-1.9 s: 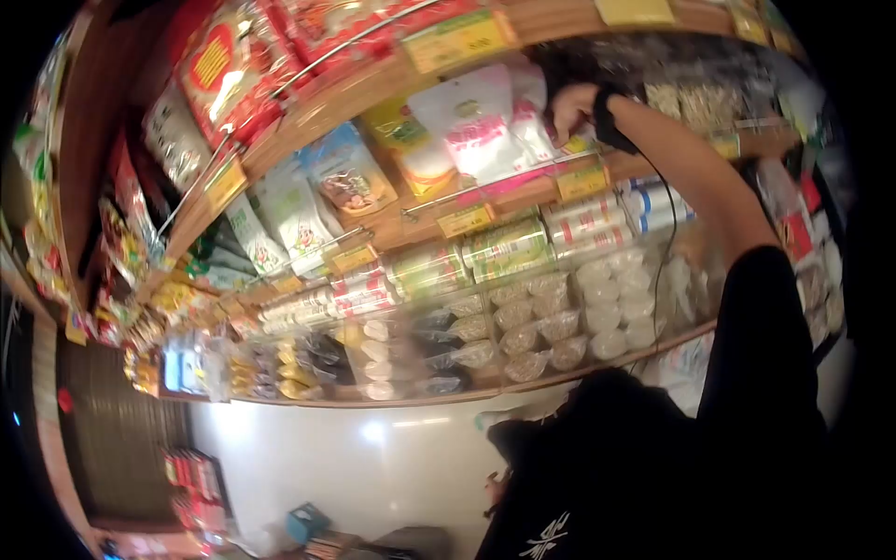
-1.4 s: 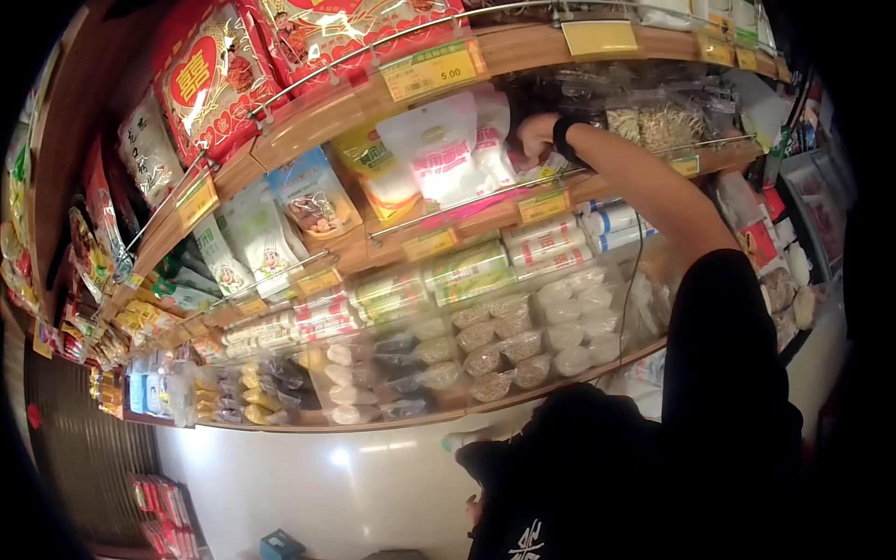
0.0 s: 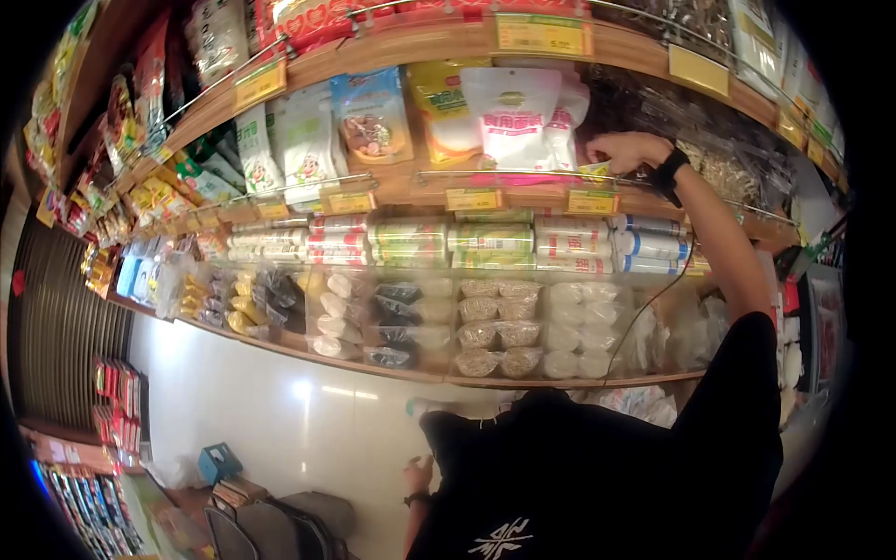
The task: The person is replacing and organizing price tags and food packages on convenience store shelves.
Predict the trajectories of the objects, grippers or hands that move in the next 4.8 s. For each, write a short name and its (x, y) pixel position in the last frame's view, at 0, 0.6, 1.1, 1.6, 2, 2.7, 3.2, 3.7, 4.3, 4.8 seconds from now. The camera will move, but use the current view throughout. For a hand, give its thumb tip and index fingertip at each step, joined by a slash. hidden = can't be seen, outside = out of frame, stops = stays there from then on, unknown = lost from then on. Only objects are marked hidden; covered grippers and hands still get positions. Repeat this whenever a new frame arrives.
8.00 price tag with red arrow: (595, 171) (592, 162) (672, 171) (594, 317) (568, 322) (490, 338) (483, 347) (548, 322) (610, 305) (620, 311)
9.00 price tag with green border: hidden hidden (654, 130) (631, 309) (602, 319) (530, 329) (518, 351) hidden hidden hidden
left hand: (430, 456)/(417, 458) (429, 469)/(418, 471) (436, 405)/(429, 394) (569, 347)/(573, 326) (537, 340)/(546, 332) (473, 344)/(481, 339) (467, 354)/(468, 349) (557, 334)/(551, 324) (593, 320)/(590, 314) (609, 321)/(602, 324)
right hand: (604, 174)/(601, 162) (604, 169)/(603, 149) (672, 164)/(660, 150) (621, 319)/(610, 310) (595, 328)/(577, 322) (504, 356)/(517, 327) (497, 365)/(530, 331) (585, 334)/(587, 314) (644, 308)/(645, 291) (654, 310)/(649, 304)

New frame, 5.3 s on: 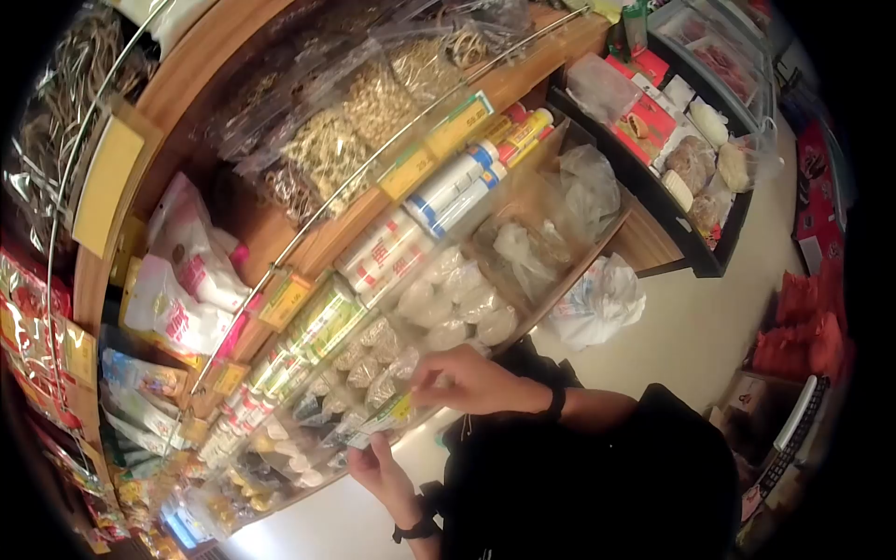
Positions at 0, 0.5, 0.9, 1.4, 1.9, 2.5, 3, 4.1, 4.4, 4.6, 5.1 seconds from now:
8.00 price tag with red arrow: (379, 420) (378, 437) (387, 448) (329, 491) (315, 515) (337, 505) (326, 512) (177, 474) (167, 467) stops
9.00 price tag with green border: hidden hidden hidden (321, 503) (309, 516) (305, 521) (305, 529) (179, 482) stops
left hand: (372, 434)/(370, 422) (382, 450)/(379, 443) (387, 458)/(389, 449) (328, 503)/(331, 495) (312, 524)/(311, 517) (303, 530)/(310, 522) (306, 536)/(305, 531) (173, 482)/(170, 475) stops
right hand: (416, 401)/(418, 390) (404, 411)/(404, 402) (406, 428)/(410, 419) (339, 481)/(339, 475) (328, 514)/(327, 511) (343, 508)/(339, 500) (337, 513)/(327, 507) (182, 477)/(176, 473) (171, 468)/(165, 465) (165, 472)/(159, 469) (166, 473)/(159, 471)

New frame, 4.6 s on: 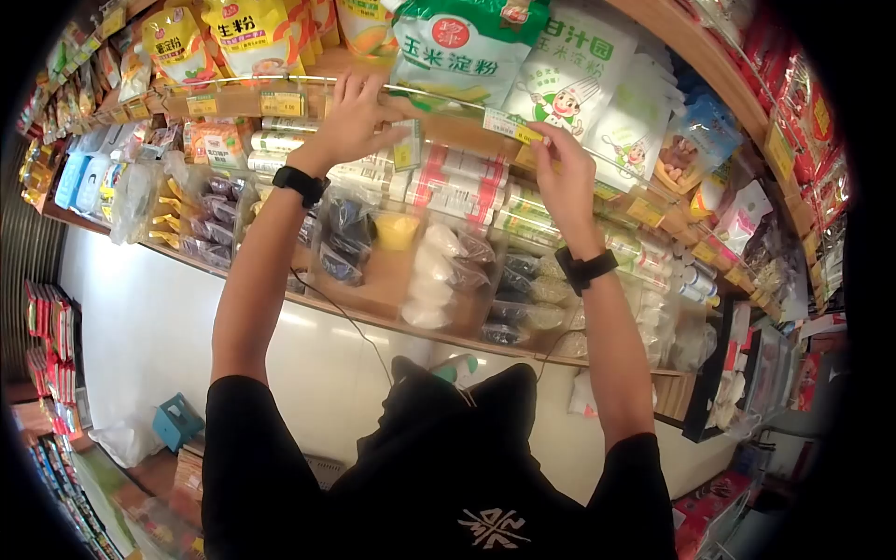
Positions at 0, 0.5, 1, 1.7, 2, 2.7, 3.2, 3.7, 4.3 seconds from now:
8.00 price tag with red arrow: (512, 127) (512, 126) (501, 124) (503, 131) (476, 130) (536, 140) (535, 142) (534, 138) (520, 139)
left hand: (405, 132)/(403, 113) (406, 132)/(404, 115) (409, 133)/(400, 120) (409, 132)/(395, 125) (407, 132)/(396, 122) (404, 131)/(392, 124) (403, 131)/(390, 125) stops
right hand: (539, 144)/(534, 125) (539, 145)/(531, 125) (530, 138)/(514, 118) (522, 131)/(503, 113) (507, 128)/(493, 112) (551, 157)/(553, 132) (551, 160)/(553, 136) (548, 158)/(552, 134) (536, 153)/(536, 128)

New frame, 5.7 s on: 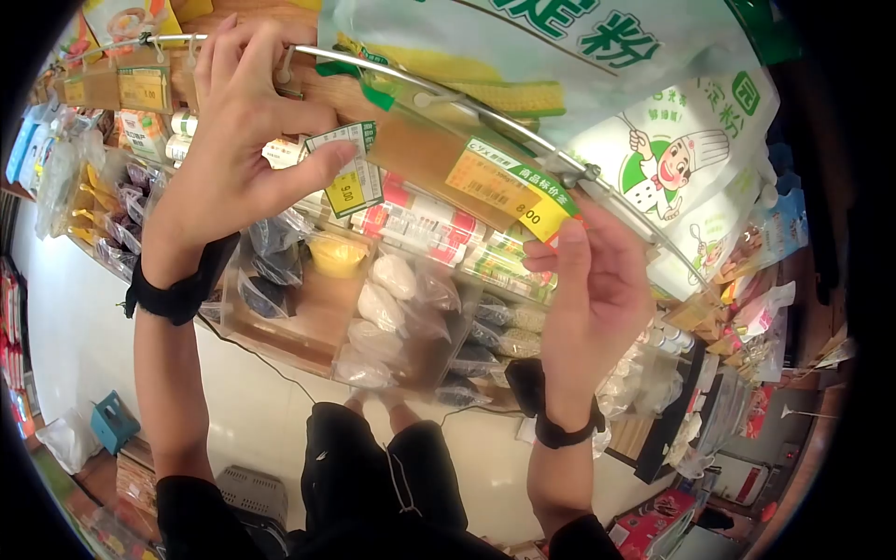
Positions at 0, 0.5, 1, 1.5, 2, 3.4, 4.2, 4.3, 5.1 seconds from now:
8.00 price tag with red arrow: (514, 190) (498, 183) (507, 191) (502, 188) (501, 188) (543, 211) (512, 206) (509, 206) (510, 197)
9.00 price tag with green border: (347, 169) (345, 169) (348, 169) (345, 168) (344, 168) (438, 266) (438, 282) (441, 285) (450, 297)
left hand: (330, 155)/(304, 129) (338, 153)/(308, 125) (330, 150)/(305, 124) (333, 149)/(311, 121) (329, 153)/(306, 130) (392, 229)/(400, 163) (390, 253)/(412, 214) (395, 256)/(416, 219) (419, 274)/(439, 224)
right hand: (568, 232)/(576, 203) (559, 219)/(560, 194) (565, 232)/(559, 224) (558, 232)/(547, 228) (550, 239)/(534, 241) (598, 250)/(562, 254) (575, 241)/(530, 267) (570, 236)/(525, 264) (588, 221)/(515, 209)

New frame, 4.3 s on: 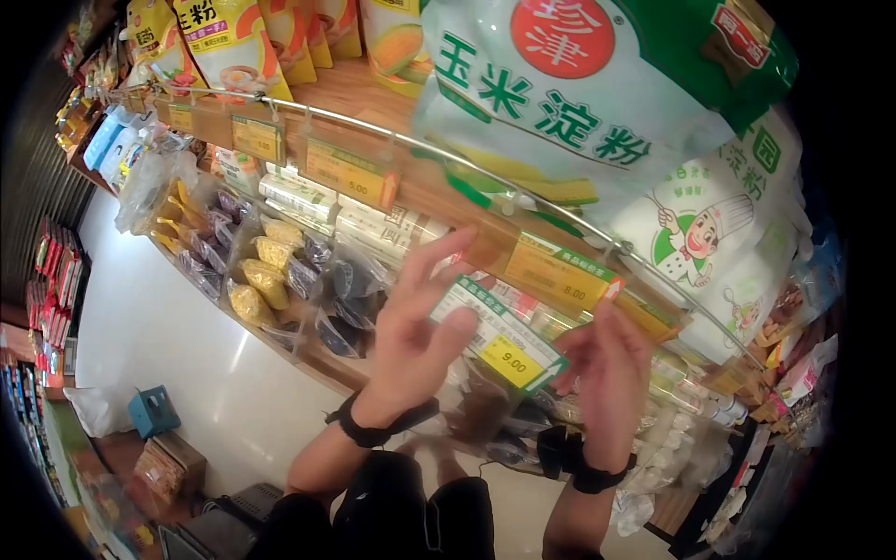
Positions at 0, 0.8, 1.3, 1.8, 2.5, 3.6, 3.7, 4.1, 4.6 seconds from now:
8.00 price tag with red arrow: (561, 276) (563, 268) (557, 264) (552, 256) (545, 253) hidden hidden hidden hidden
9.00 price tag with green border: (497, 336) (503, 345) (505, 341) (506, 350) (380, 518) (136, 436) (121, 423) (105, 364) (78, 308)
left hand: (464, 310)/(484, 283) (481, 325)/(501, 288) (484, 327)/(502, 285) (484, 330)/(501, 289) (358, 517)/(368, 507) (130, 444)/(139, 443) (113, 427)/(122, 429) (103, 370)/(109, 373) (77, 312)/(82, 314)
right hand: (608, 303)/(571, 325) (626, 289)/(566, 279) (619, 286)/(562, 273) (608, 292)/(564, 267) (460, 434)/(447, 420) (138, 436)/(145, 436) (125, 422)/(131, 420) (103, 360)/(112, 359) (75, 305)/(81, 306)

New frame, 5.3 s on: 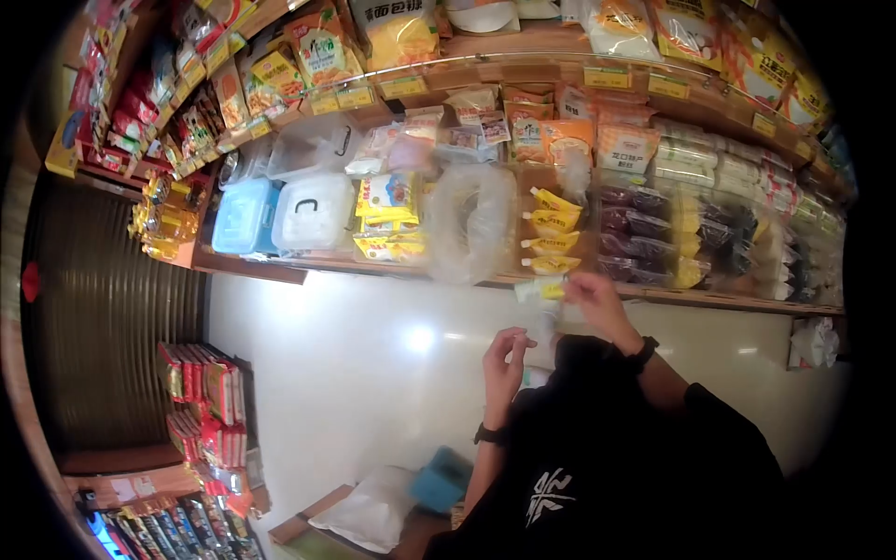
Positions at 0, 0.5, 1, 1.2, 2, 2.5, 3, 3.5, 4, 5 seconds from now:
9.00 price tag with green border: (540, 288) (541, 124) (507, 82) (506, 81) (504, 76) (491, 71) (483, 69) (485, 69) (477, 76) (464, 75)
left hand: (521, 335)/(522, 332) (487, 168)/(490, 169) (458, 85)/(474, 89) stops
right hand: (565, 287)/(564, 287) (564, 139)/(560, 138) (533, 90)/(531, 87) (525, 79)/(524, 77) (529, 79)/(528, 78) (515, 78)/(514, 77) (497, 76)/(496, 76) (495, 74)/(496, 76) (492, 81)/(495, 84) (483, 73)/(486, 77)

